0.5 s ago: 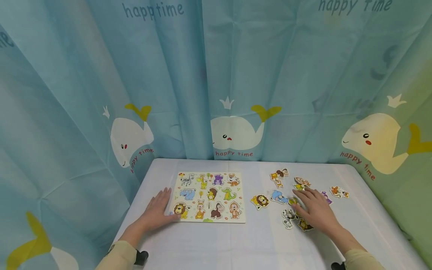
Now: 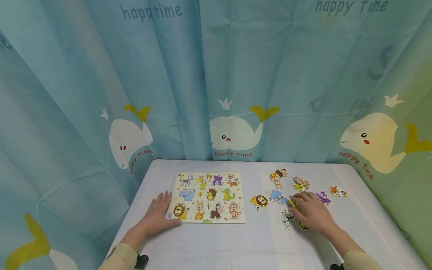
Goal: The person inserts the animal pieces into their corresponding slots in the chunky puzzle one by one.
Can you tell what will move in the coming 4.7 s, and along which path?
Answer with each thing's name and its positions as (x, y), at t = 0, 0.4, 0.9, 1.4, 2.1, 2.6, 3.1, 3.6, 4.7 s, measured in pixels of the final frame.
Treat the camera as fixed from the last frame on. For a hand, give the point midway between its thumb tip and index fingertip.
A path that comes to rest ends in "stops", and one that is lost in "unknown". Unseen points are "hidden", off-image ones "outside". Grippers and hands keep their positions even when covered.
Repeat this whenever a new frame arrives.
zebra puzzle piece: (287, 219) (287, 219) (286, 219) (286, 218) (281, 218) (278, 217) (277, 217) (278, 217) (247, 191)
right hand: (290, 204) (289, 212) (289, 216) (289, 218) (285, 218) (283, 220) (281, 220) (282, 219) (249, 191)

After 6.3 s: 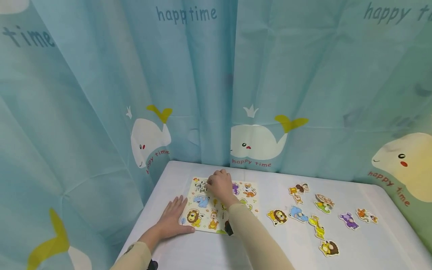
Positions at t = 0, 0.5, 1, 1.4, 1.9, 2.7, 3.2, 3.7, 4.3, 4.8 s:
right hand: (207, 186) (203, 186) (201, 186) (201, 186) (201, 187) (212, 180) (228, 180) (242, 202) (287, 206) (318, 208)

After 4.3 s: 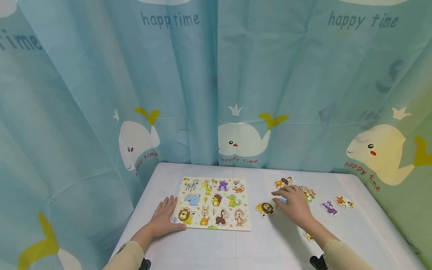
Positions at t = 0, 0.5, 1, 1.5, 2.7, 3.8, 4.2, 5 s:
right hand: (273, 198) (301, 197) (303, 209) (305, 214) (305, 218) (305, 216) (304, 216) (305, 212)

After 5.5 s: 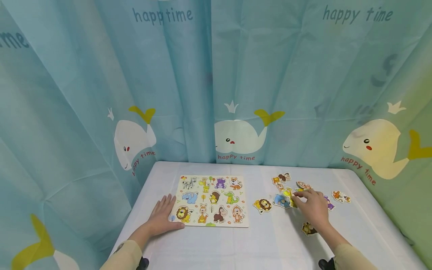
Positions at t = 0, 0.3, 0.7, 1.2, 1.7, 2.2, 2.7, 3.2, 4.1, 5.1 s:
yellow giraffe puzzle piece: (290, 197) (280, 194) (264, 188) (248, 185) (238, 185) (229, 183) (220, 184) (214, 182) (206, 185) (204, 185)
right hand: (294, 198) (282, 193) (267, 188) (250, 184) (240, 183) (232, 183) (223, 183) (217, 182) (210, 183) (206, 184)

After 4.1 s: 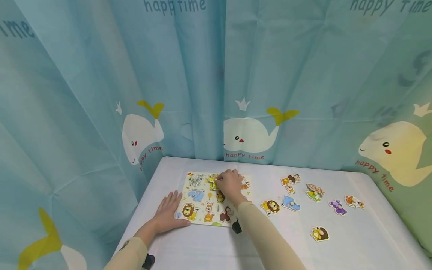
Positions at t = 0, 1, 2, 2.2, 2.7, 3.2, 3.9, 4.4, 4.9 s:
right hand: (217, 182) (213, 183) (213, 182) (213, 183) (214, 182) (221, 174) (227, 177) (239, 184) (261, 189)

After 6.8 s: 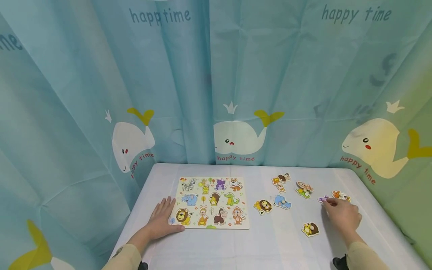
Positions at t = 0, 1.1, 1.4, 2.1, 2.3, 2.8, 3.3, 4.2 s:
purple hippo puzzle piece: (325, 201) (325, 201) (325, 201) (322, 203) (322, 203) (323, 202) (323, 202) (286, 184)
right hand: (328, 203) (332, 206) (332, 206) (329, 205) (329, 206) (329, 205) (329, 204) (290, 186)

